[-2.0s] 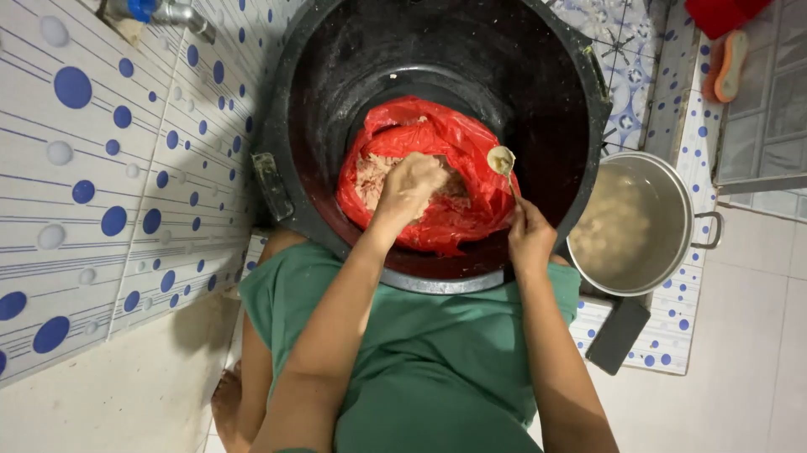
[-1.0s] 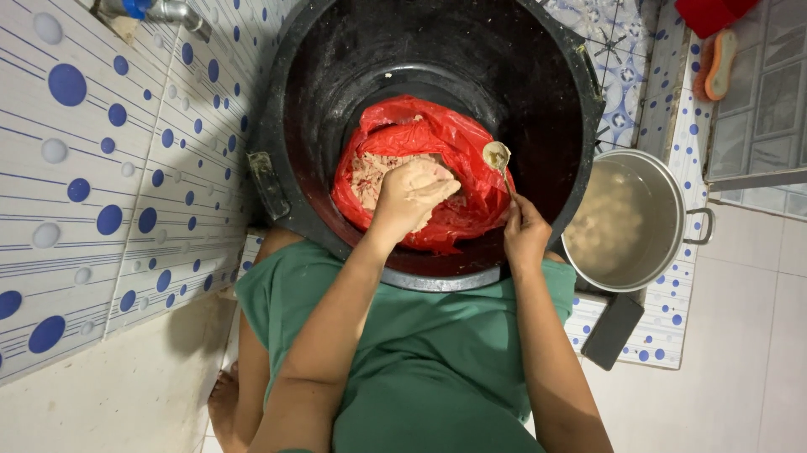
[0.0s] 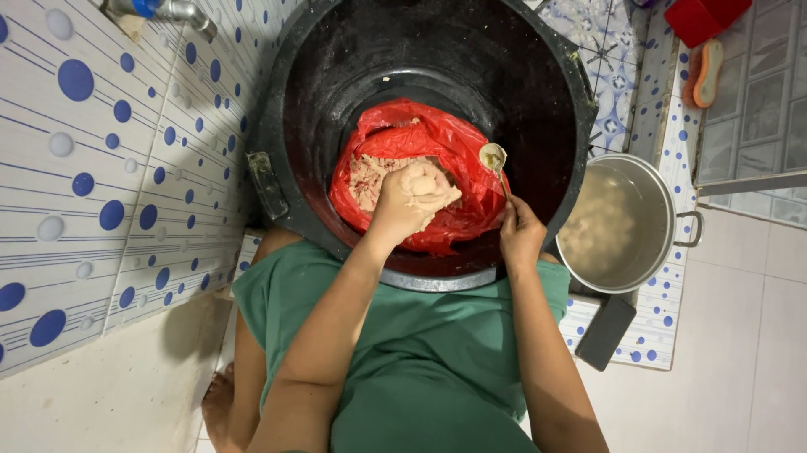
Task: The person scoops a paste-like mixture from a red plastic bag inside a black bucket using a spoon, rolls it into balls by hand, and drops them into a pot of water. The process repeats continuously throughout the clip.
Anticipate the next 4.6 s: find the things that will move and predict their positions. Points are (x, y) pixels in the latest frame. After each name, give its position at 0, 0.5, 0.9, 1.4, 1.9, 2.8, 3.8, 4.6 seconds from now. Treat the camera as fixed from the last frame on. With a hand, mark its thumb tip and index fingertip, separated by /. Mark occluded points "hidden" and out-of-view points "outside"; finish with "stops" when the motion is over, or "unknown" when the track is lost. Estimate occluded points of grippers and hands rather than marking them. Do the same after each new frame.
small metal spoon: (498, 169) (498, 168) (498, 167) (498, 169) (497, 168) (450, 180) (608, 223) (605, 224)
pale paste ball: (424, 185) (421, 186) (420, 187) (427, 186) (422, 185) (415, 183) (596, 214) (585, 214)
left hand: (454, 195)/(443, 183) (453, 183)/(445, 189) (440, 191)/(426, 205) (461, 194)/(454, 181) (449, 178)/(450, 184) (449, 188)/(438, 192) (419, 190)/(416, 190) (416, 190)/(412, 193)
right hand: (512, 201)/(509, 195) (511, 202)/(508, 194) (510, 202)/(508, 195) (511, 203)/(508, 194) (510, 203)/(508, 195) (487, 230)/(479, 213) (612, 249)/(611, 245) (619, 249)/(614, 241)

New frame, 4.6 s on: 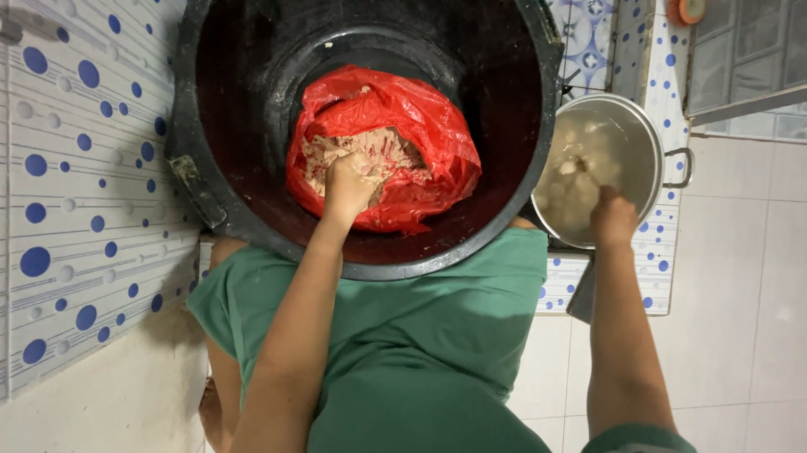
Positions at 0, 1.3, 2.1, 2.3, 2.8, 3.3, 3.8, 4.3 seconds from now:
small metal spoon: (590, 175) (753, 124) (408, 209) (402, 196) (464, 132) (474, 128) stops
left hand: (374, 170)/(371, 173) (372, 168)/(365, 176) (380, 158)/(362, 153) (390, 162)/(380, 155) (333, 135)/(322, 135) (352, 142)/(360, 146) (402, 162)/(381, 173) (395, 160)/(384, 155)
right hand: (606, 200)/(601, 192) (725, 187)/(745, 169) (440, 228)/(432, 225) (439, 218)/(431, 216) (493, 166)/(486, 160) (493, 162)/(488, 154) stops

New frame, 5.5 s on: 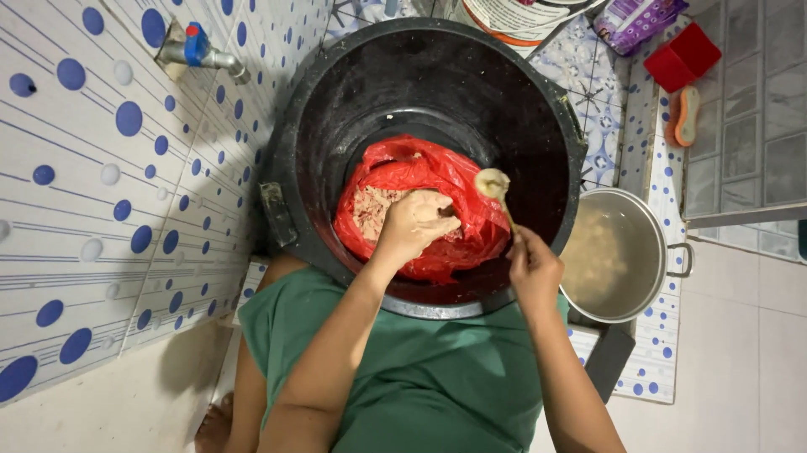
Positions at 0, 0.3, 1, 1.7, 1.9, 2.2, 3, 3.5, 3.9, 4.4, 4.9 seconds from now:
small metal spoon: (499, 196) (459, 203) (464, 240) (604, 254) (562, 228) (439, 262) (469, 233) (497, 199) stops
pale paste ball: (425, 211) (427, 213) (451, 225) hidden hidden hidden hidden hidden hidden hidden hidden
left hand: (459, 222)/(448, 202) (457, 222)/(441, 220) (421, 227)/(423, 221) (420, 224)/(416, 227) (426, 216)/(412, 217) (450, 215)/(429, 208) (406, 188)/(403, 189) (436, 212)/(423, 206) (445, 214)/(437, 211) (455, 217)/(441, 225) (445, 227)/(435, 231)
right hand: (520, 238)/(516, 229) (495, 251)/(487, 237) (496, 270)/(486, 264) (611, 284)/(609, 281) (579, 272)/(575, 266) (472, 285)/(462, 283) (502, 258)/(494, 254) (515, 232)/(510, 224) stops

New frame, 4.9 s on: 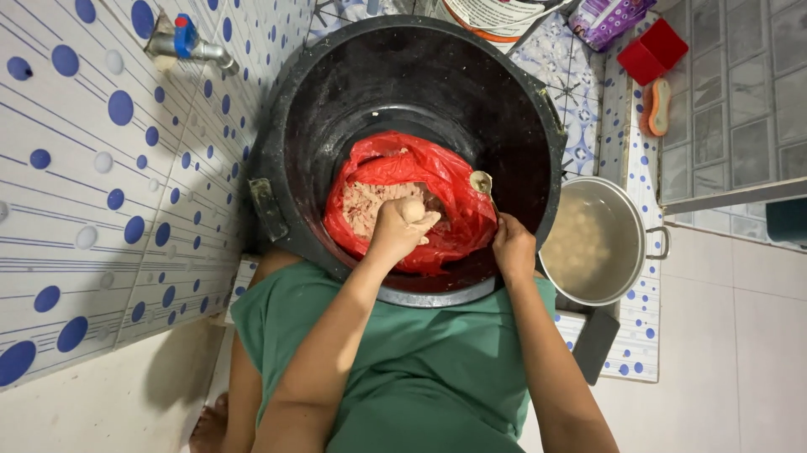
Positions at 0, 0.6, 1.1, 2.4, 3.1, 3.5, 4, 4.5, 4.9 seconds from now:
small metal spoon: (487, 191) (487, 192) (486, 191) (437, 202) (507, 225) (580, 246) (557, 194) (515, 167) (519, 174)
pale paste ball: (411, 209) (417, 211) hidden (410, 209) (496, 208) (573, 237) hidden hidden hidden
left hand: (433, 216)/(423, 220) (441, 222)/(431, 215) (445, 211)/(436, 205) (435, 218)/(422, 218) (405, 223)/(408, 215) (401, 224)/(400, 220) (397, 224)/(392, 214) (417, 218)/(415, 213) (437, 207)/(428, 205)
right hand: (502, 218)/(498, 213) (502, 219)/(498, 214) (502, 219)/(499, 213) (473, 246)/(467, 235) (528, 260)/(523, 260) (592, 270)/(589, 269) (566, 240)/(568, 222) (529, 198)/(524, 189) (531, 205)/(528, 196)

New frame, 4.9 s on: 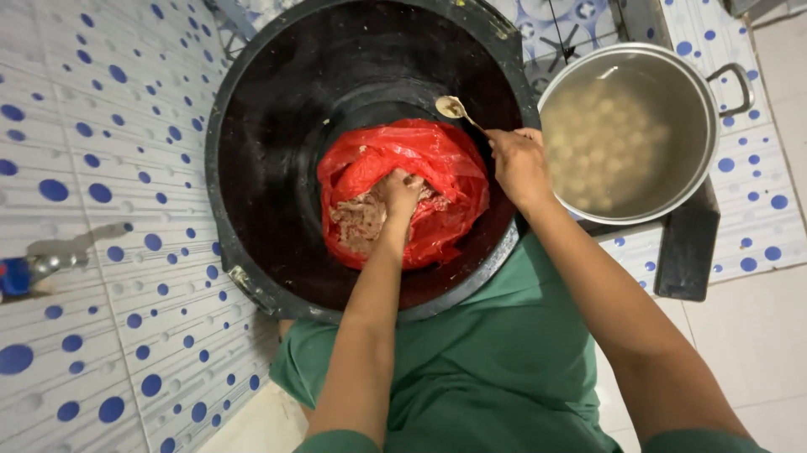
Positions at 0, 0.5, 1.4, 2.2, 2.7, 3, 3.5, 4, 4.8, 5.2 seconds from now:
small metal spoon: (462, 115) (462, 108) (455, 111) (462, 121) (444, 96) (550, 63) (453, 100) (463, 95) stops
left hand: (421, 178)/(412, 179) (429, 171)/(421, 162) (424, 195)/(420, 185) (405, 207)/(403, 201) (364, 130)/(366, 133) (373, 139)/(380, 124) (274, 147)/(263, 99) (351, 187)/(344, 191) (366, 202)/(356, 202) (337, 203)/(352, 216)
right hand: (494, 141)/(485, 132) (495, 134)/(487, 127) (487, 137)/(480, 130) (490, 150)/(483, 141) (481, 118)/(470, 111) (493, 114)/(491, 106) (480, 122)/(478, 120) (495, 116)/(488, 111) stops

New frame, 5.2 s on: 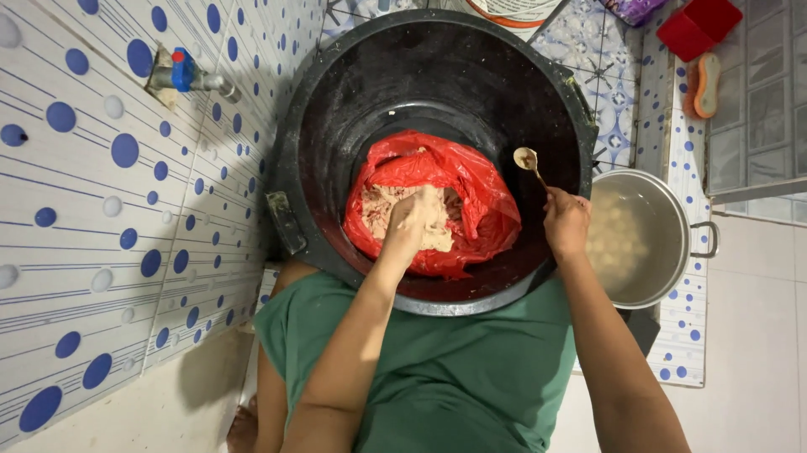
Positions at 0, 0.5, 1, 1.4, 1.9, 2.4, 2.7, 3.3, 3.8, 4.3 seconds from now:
small metal spoon: (532, 167) (533, 169) (533, 169) (531, 169) (521, 167) (459, 203) (457, 219) (626, 229) (642, 214) (461, 253)
pale paste ball: (422, 210) (422, 213) (429, 210) (426, 207) (435, 208) (429, 208) (439, 215) (618, 213) hidden hidden
left hand: (442, 200)/(440, 216) (463, 217)/(446, 220) (462, 222)/(448, 202) (461, 212)/(443, 219) (469, 220)/(456, 204) (460, 215)/(449, 220) (443, 221)/(440, 219) (443, 221)/(434, 218) (448, 218)/(434, 223) (455, 214)/(450, 208)
right hand: (551, 194)/(547, 190) (551, 195)/(547, 190) (552, 196)/(548, 190) (550, 195)/(546, 190) (542, 205)/(537, 198) (499, 247)/(492, 235) (492, 253)/(482, 246) (637, 262)/(631, 260) (641, 259)/(637, 250) (491, 277)/(482, 273)

